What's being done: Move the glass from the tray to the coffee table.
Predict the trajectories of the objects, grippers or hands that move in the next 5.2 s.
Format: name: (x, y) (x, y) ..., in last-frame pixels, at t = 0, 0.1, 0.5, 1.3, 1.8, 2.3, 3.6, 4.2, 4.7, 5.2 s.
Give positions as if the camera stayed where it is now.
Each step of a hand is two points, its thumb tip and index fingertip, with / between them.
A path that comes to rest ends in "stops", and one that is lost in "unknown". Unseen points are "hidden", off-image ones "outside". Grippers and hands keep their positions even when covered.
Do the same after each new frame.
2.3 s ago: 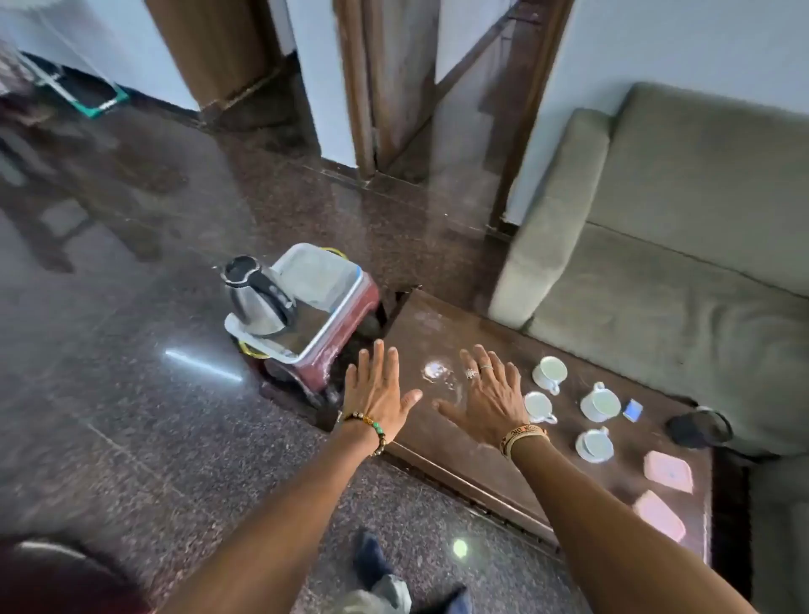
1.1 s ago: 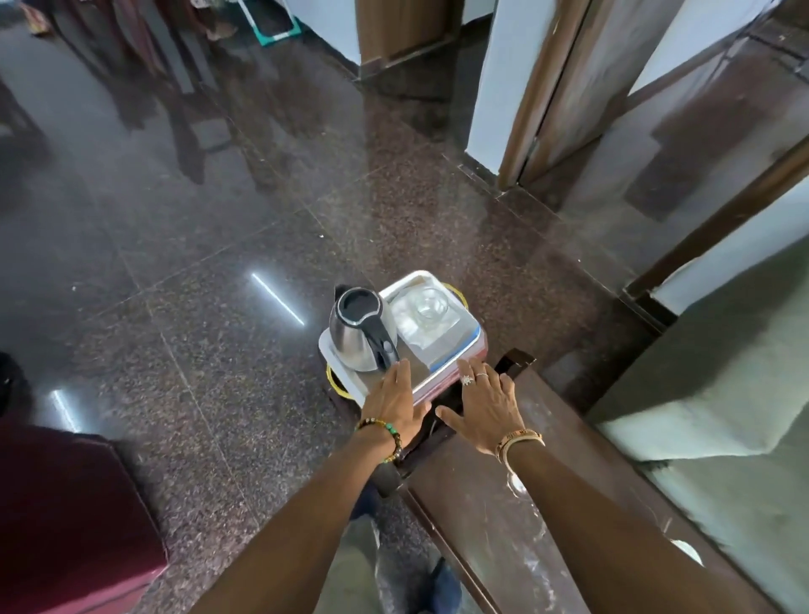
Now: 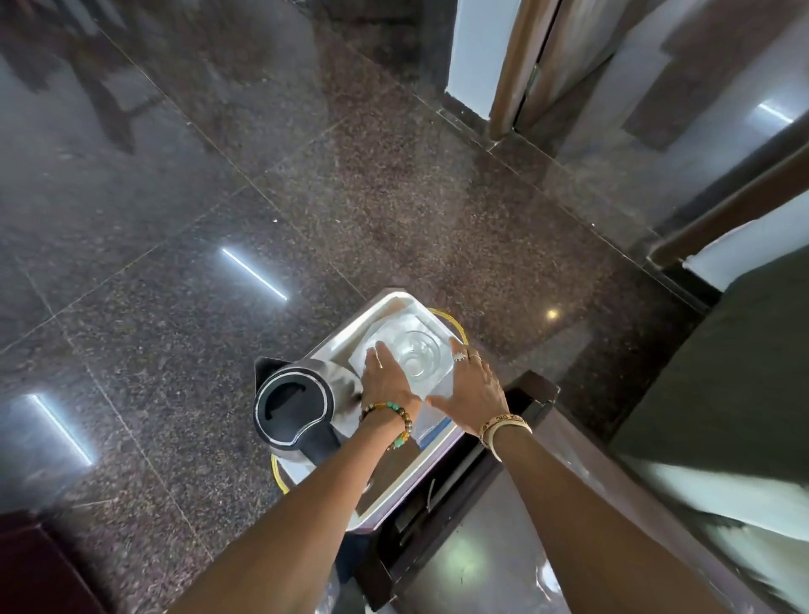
clear drinking glass: (417, 356) (417, 356) (413, 357) (596, 530) outside outside outside outside (709, 597) (710, 601)
left hand: (413, 399)/(375, 341) (413, 398)/(378, 339) (408, 382)/(392, 349) (577, 552)/(584, 489) outside outside outside outside/(720, 602) outside/(684, 551) outside
right hand: (426, 396)/(454, 337) (421, 393)/(450, 333) (405, 386)/(428, 341) (556, 576)/(625, 535) outside outside outside outside/(749, 612) outside/(752, 595) outside

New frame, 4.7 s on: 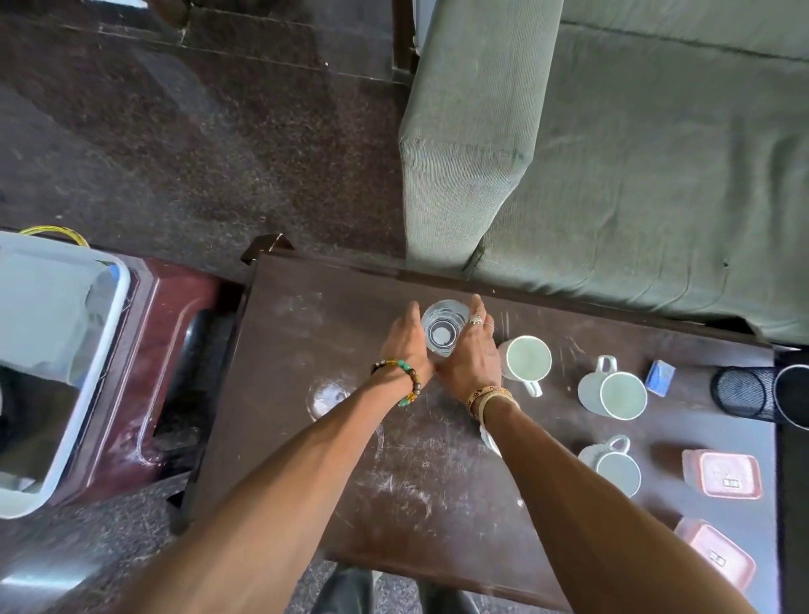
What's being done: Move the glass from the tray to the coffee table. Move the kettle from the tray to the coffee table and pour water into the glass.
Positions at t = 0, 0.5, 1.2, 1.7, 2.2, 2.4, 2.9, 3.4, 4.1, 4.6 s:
left hand: (434, 355)/(412, 303) (398, 493)/(394, 440) outside outside outside outside outside outside outside outside
right hand: (426, 358)/(476, 300) (404, 528)/(471, 466) outside outside outside outside outside outside outside outside

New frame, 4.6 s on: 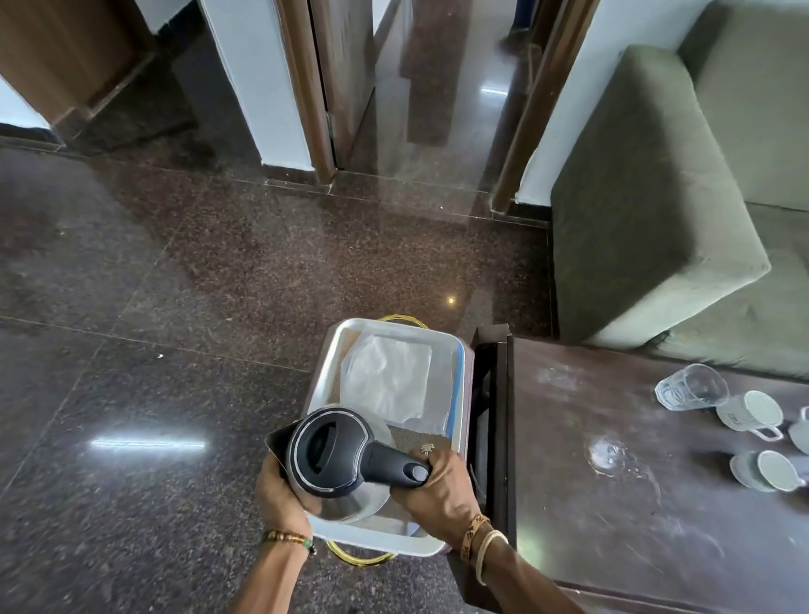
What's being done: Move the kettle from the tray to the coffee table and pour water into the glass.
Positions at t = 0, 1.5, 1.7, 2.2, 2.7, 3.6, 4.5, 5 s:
steel kettle with black handle: (339, 463) outside outside outside outside outside outside outside
left hand: (279, 442)/(308, 433) outside outside outside outside outside outside outside
right hand: (399, 490)/(418, 496) outside outside outside outside outside outside outside

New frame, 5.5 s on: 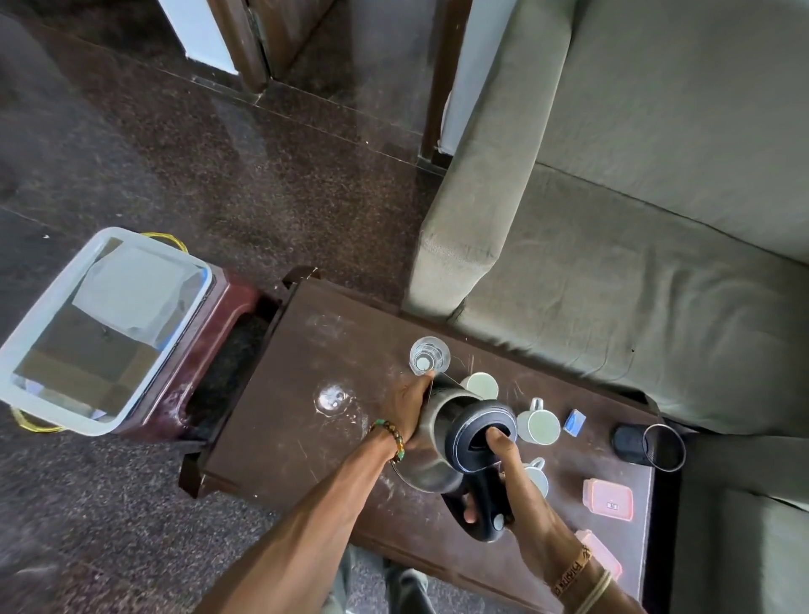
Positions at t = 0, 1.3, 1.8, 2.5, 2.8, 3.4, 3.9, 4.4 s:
steel kettle with black handle: (455, 438) (427, 415) (419, 422) (414, 428) (412, 431) stops
left hand: (434, 368)/(445, 390) (426, 360)/(430, 374) (429, 363)/(433, 371) (428, 368)/(431, 384) (427, 367)/(429, 384) (426, 375)/(427, 393) stops
right hand: (487, 435)/(459, 486) (471, 373)/(439, 408) (474, 357)/(436, 401) (474, 358)/(433, 405) (473, 358)/(434, 403) (474, 357)/(433, 401) (476, 356)/(429, 405) (476, 359)/(427, 407)

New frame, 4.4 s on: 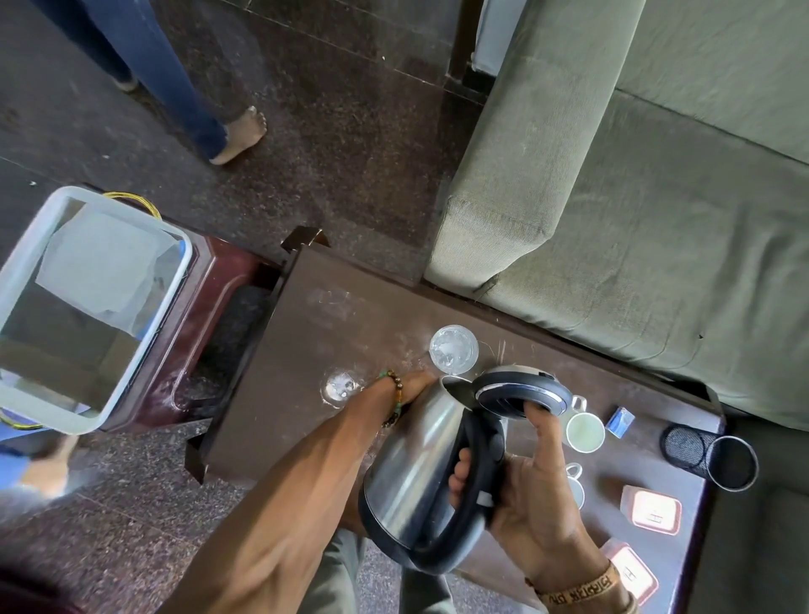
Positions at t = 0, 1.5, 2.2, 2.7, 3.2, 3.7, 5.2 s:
steel kettle with black handle: (430, 472) (447, 448) (315, 445) (59, 490) outside outside outside
left hand: (443, 379)/(446, 400) (447, 365)/(441, 386) (227, 368)/(256, 388) outside outside outside outside
right hand: (521, 401)/(450, 450) (532, 473)/(454, 486) outside outside outside outside outside

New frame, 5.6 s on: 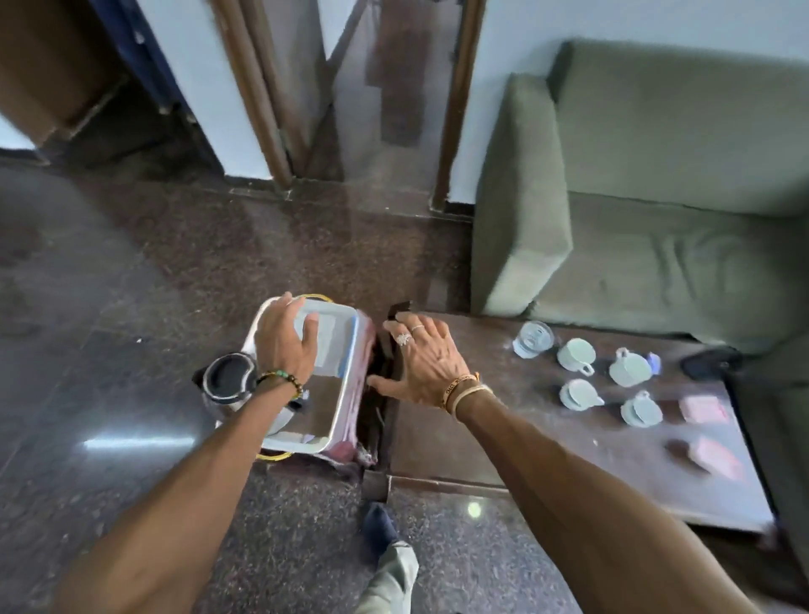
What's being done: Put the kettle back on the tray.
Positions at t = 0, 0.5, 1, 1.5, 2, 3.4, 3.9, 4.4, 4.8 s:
left hand: (311, 317)/(303, 308) (547, 361)/(537, 327) (764, 436)/(778, 391) outside outside (739, 321)/(719, 291) (656, 332)/(631, 301) (447, 405)/(413, 379) (311, 464)/(271, 447)
right hand: (369, 378)/(391, 325) (648, 458)/(708, 401) outside outside outside outside (764, 350)/(772, 302) (551, 393)/(548, 323) (407, 423)/(397, 350)

